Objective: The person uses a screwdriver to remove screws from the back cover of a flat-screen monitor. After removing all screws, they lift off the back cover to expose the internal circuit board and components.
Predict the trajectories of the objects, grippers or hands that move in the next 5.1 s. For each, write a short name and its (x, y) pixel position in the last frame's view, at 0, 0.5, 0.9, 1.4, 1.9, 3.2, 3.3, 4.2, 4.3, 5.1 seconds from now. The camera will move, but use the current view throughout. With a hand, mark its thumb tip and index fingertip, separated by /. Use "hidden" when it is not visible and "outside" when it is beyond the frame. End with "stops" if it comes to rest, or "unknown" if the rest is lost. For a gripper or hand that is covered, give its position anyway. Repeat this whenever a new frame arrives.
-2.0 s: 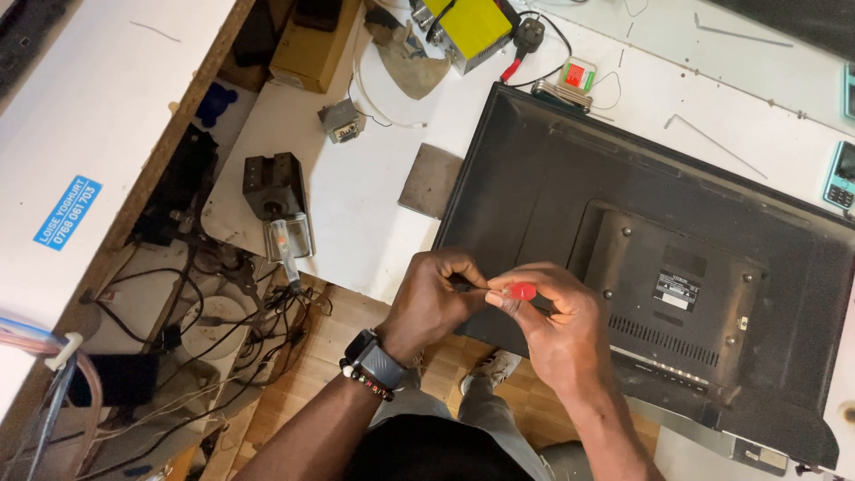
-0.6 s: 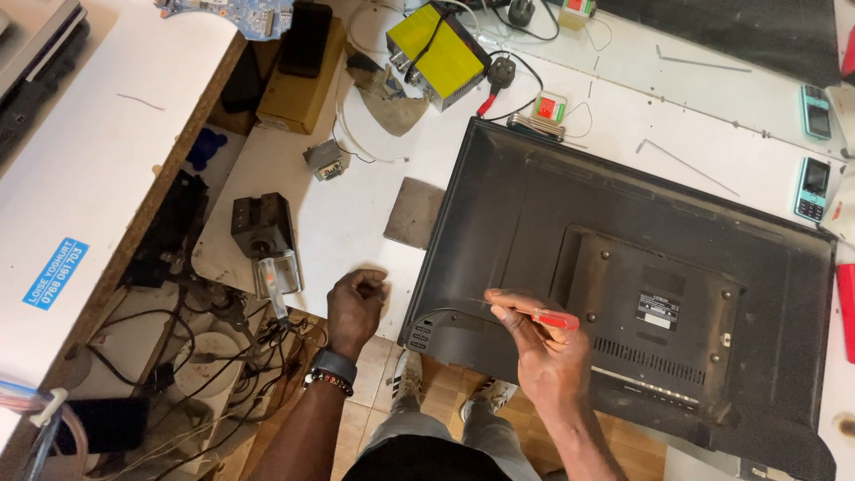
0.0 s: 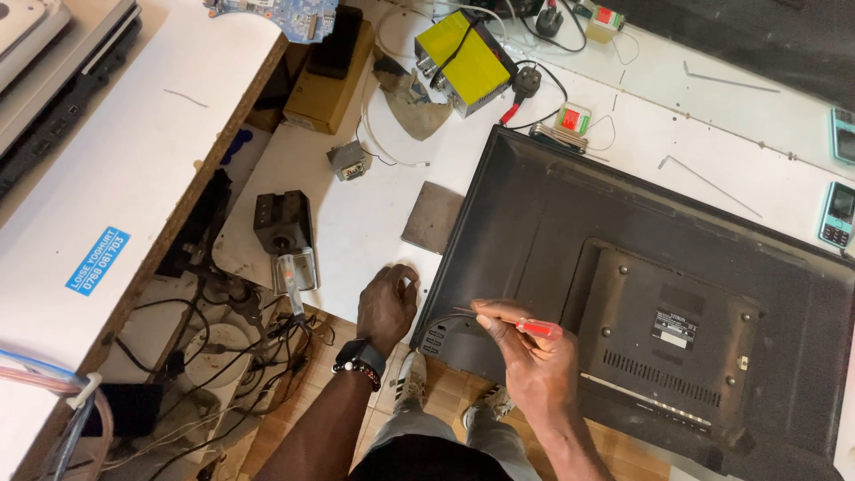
red-handled screwdriver: (514, 323) (587, 340) (804, 410) outside outside hidden hidden hidden hidden hidden
left hand: (410, 283)/(415, 282) (424, 283)/(423, 283) (420, 269)/(420, 273) (757, 399)/(752, 392) (807, 452)/(828, 464) (850, 472)/outside outside outside outside outside
right hand: (484, 319)/(477, 312) (559, 335)/(552, 324) (772, 391)/(759, 379) outside outside outside outside outside outside outside

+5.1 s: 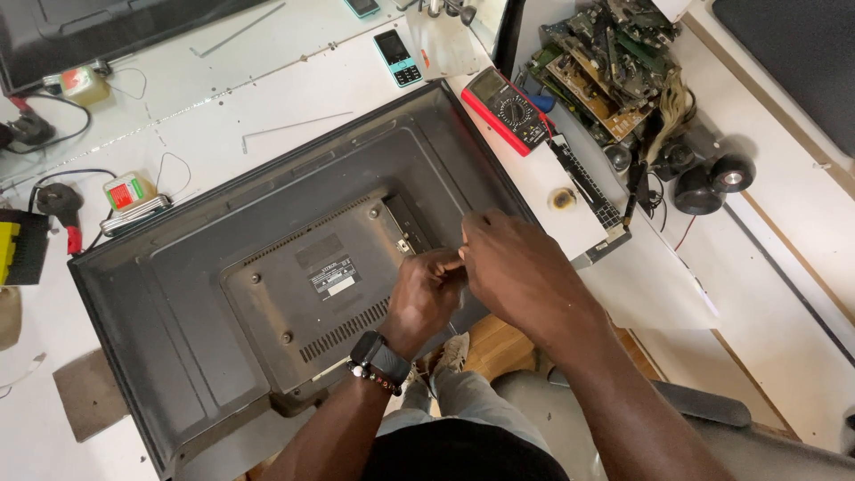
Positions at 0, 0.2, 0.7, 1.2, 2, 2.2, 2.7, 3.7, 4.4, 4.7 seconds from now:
red-handled screwdriver: hidden hidden (462, 284) (469, 292) (485, 288) (480, 286) (477, 274) (475, 225) (486, 207) (511, 208)
left hand: (467, 268)/(485, 270) (466, 267)/(485, 264) (460, 295)/(484, 288) (472, 296)/(481, 293) (468, 291)/(466, 298) (478, 291)/(472, 294) (460, 306)/(452, 292) (385, 296)/(389, 303) (112, 433)/(112, 450) (236, 290)/(215, 299)
right hand: (459, 262)/(467, 245) (456, 269)/(461, 252) (480, 297)/(450, 277) (454, 296)/(460, 277) (464, 300)/(475, 295) (478, 290)/(469, 289) (468, 283)/(458, 281) (465, 237)/(459, 227) (474, 218)/(470, 208) (494, 221)/(495, 212)

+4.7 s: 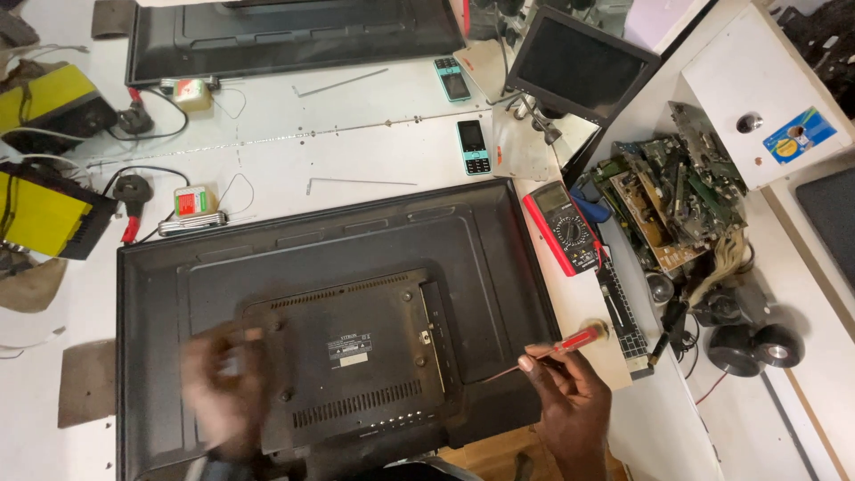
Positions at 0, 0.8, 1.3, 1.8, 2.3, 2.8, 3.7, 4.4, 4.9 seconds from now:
red-handled screwdriver: (545, 354) (629, 376) (620, 388) (618, 380) (617, 372) (616, 363) (609, 378) (607, 369) (615, 363)
left hand: (254, 338)/(232, 340) (545, 430)/(545, 369) (544, 427)/(545, 367) (575, 377)/(587, 372) (571, 372)/(569, 376) (606, 376)/(621, 377) (579, 369)/(585, 378) (597, 378)/(578, 375) (616, 377)/(631, 371)
right hand: (524, 362)/(527, 351) (614, 373)/(619, 375) (609, 387)/(602, 380) (650, 356)/(619, 367) (603, 347)/(627, 365) (649, 383)/(608, 340) (586, 375)/(604, 376) (616, 395)/(622, 366) (648, 362)/(629, 357)

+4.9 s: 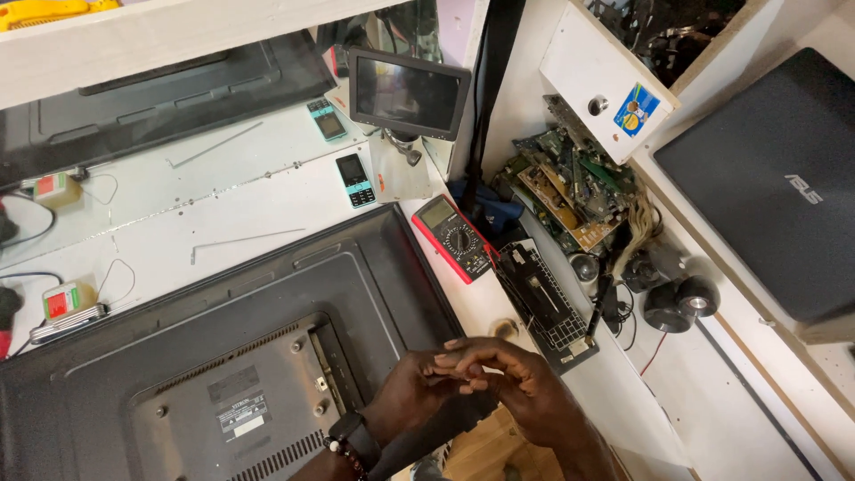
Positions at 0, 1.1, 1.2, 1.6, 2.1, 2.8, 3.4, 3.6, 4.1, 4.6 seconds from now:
red-handled screwdriver: (461, 375) hidden hidden hidden (474, 387) (482, 383) (485, 383) (487, 383) (470, 390) (482, 392)
left hand: (478, 387)/(487, 377) (450, 397)/(441, 408) (459, 389)/(441, 406) (458, 402)/(474, 425) (462, 394)/(466, 391) (427, 396)/(451, 394) (436, 390)/(457, 387) stops
right hand: (476, 371)/(459, 369) (483, 401)/(452, 402) (467, 395)/(466, 387) (478, 362)/(477, 422) (472, 389)/(466, 389) (474, 386)/(457, 383) (479, 385)/(462, 383) (483, 382)/(466, 382) (479, 394)/(450, 388) (481, 393)/(462, 388)

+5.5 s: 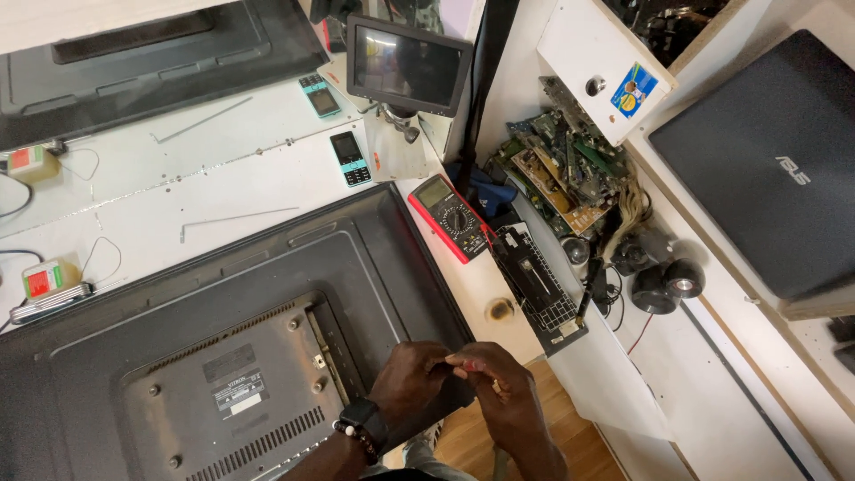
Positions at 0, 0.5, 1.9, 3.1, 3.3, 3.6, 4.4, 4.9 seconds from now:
red-handled screwdriver: (469, 365) (489, 348) (402, 331) (306, 312) (328, 310) (447, 272) (446, 283) (446, 283)
black vented monitor back cover: (238, 402) (238, 402) (238, 402) (238, 402) (238, 402) (238, 402) (215, 411) (213, 406)
left hand: (444, 368)/(439, 375) (465, 367)/(467, 354) (332, 382)/(348, 377) outside outside outside (142, 388)/(136, 371) (144, 375)/(138, 366)
right hand: (467, 366)/(448, 358) (484, 356)/(465, 351) (388, 339)/(392, 322) (300, 332)/(312, 324) (325, 327)/(333, 323) (453, 289)/(448, 282) (285, 294)/(310, 296) (286, 291)/(305, 303)

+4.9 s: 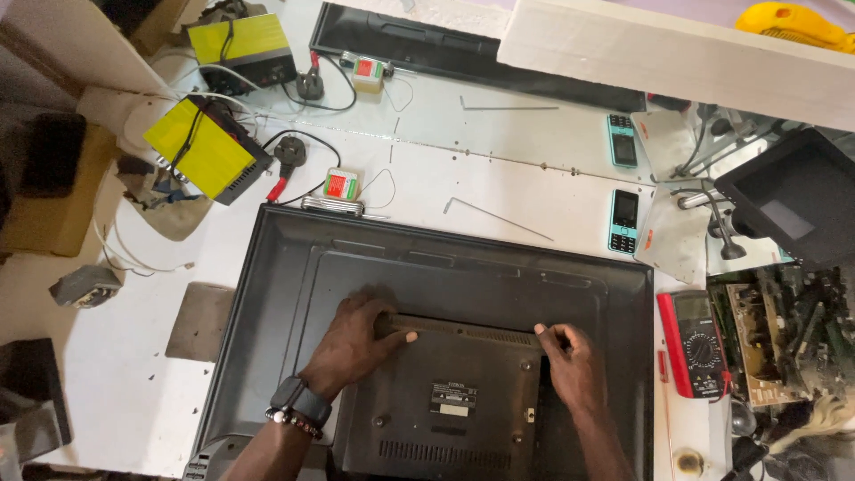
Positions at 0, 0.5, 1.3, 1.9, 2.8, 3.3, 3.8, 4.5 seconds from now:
black vented monitor back cover: (448, 401) (452, 399) (457, 405) (455, 404) (459, 406) (457, 413) (452, 403) (462, 426)
left hand: (412, 338)/(395, 318) (415, 333)/(399, 290) (465, 330)/(418, 322) (467, 332)/(428, 332) (467, 333)/(431, 333) (399, 358)/(356, 319) (389, 373)/(360, 361) (373, 425)/(355, 384)
right hand: (540, 329)/(541, 345) (610, 358)/(608, 356) (582, 395)/(572, 391) (545, 375)/(550, 390) (547, 379)/(551, 377) (543, 397)/(548, 370) (547, 394)/(551, 372) (560, 382)/(565, 372)

